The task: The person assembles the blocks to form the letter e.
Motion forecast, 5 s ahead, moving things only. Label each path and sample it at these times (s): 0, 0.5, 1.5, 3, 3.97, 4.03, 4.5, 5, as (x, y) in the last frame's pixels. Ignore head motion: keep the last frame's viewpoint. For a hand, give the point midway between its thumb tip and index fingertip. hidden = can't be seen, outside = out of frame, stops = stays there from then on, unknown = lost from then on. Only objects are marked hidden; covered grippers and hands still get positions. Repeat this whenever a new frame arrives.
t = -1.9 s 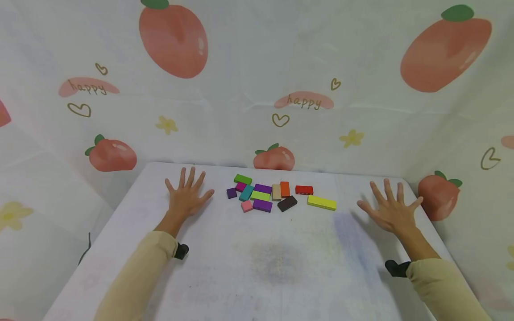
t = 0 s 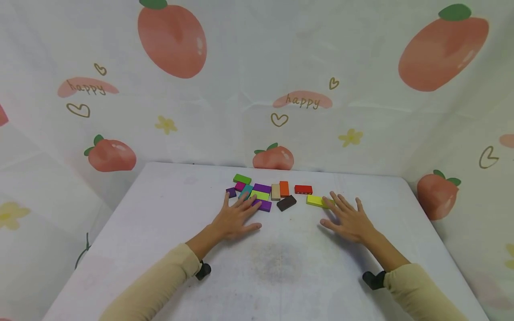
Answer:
long yellow block: (319, 202) (320, 202) (315, 221) (306, 231) stops
purple rectangular block: (263, 206) (262, 206) (273, 218) hidden (284, 231) stops
left hand: (258, 216) (259, 218) (271, 232) unknown
right hand: (322, 211) (320, 216) (318, 237) (309, 250) (310, 251) stops

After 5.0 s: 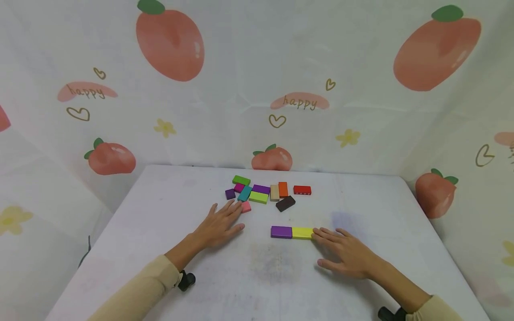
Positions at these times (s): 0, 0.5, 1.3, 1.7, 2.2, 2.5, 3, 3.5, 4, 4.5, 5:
small pink block: (246, 207) (249, 211) (261, 226) (266, 231) stops
dark brown block: (286, 204) (286, 204) (286, 204) (286, 204) (286, 204) (286, 204) (286, 204) (286, 203) (289, 202) (292, 204) (298, 207)
left hand: (241, 218) (243, 223) (255, 238) (258, 242) (261, 242) (264, 238) (273, 218) (282, 213) (286, 213) (288, 215) (292, 215)

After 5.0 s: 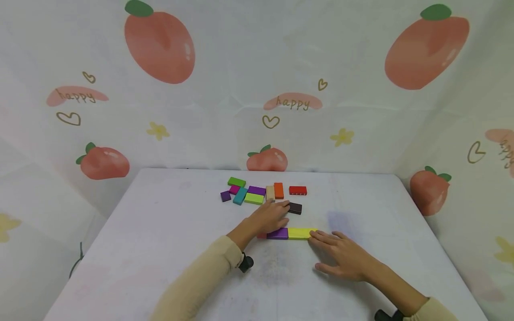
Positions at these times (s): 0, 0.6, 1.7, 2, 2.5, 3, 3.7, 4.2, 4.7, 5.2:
dark brown block: (293, 208) (295, 209) (309, 216) stops
left hand: (288, 216) (293, 218) (306, 228) (307, 228) (310, 227) (309, 225) (309, 224) (297, 201) stops

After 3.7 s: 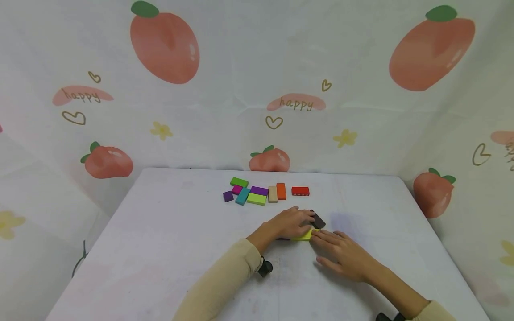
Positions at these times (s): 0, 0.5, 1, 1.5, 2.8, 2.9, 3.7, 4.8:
red block: (300, 191) (300, 191) (301, 191) (302, 193) (300, 206) stops
left hand: (312, 225) (299, 202) (301, 199) (301, 201) (295, 213) (295, 213) (295, 213) (281, 200)

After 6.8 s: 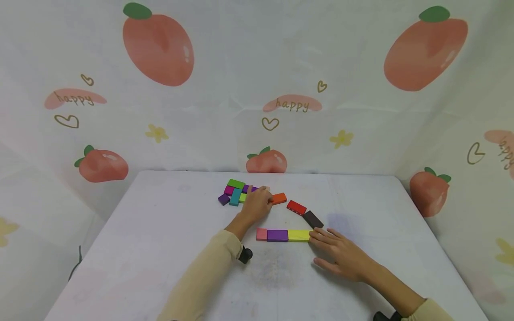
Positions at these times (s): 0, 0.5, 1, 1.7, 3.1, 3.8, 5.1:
beige block: (267, 191) (267, 191) (267, 191) (267, 191) (267, 191) (265, 194) (263, 207)
left hand: (271, 202) (269, 204) (269, 206) (269, 205) (271, 204) (264, 198) (258, 213)

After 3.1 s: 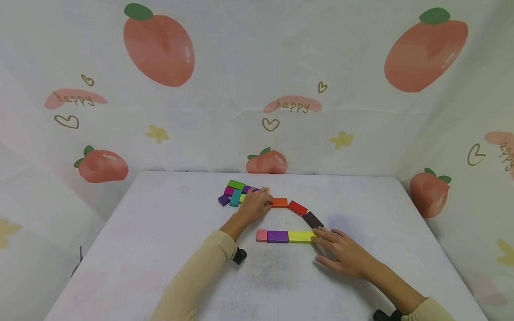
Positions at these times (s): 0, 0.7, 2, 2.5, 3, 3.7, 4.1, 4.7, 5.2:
beige block: (266, 190) (265, 195) (263, 208) (261, 211) stops
lime green block: (243, 198) (243, 198) (243, 198) (243, 198) (243, 198) (243, 198) (246, 200) (250, 203) (249, 208)
left hand: (271, 205) (264, 199) (258, 214) (256, 218) (257, 218) (257, 217) (255, 210) (244, 207) (242, 213)

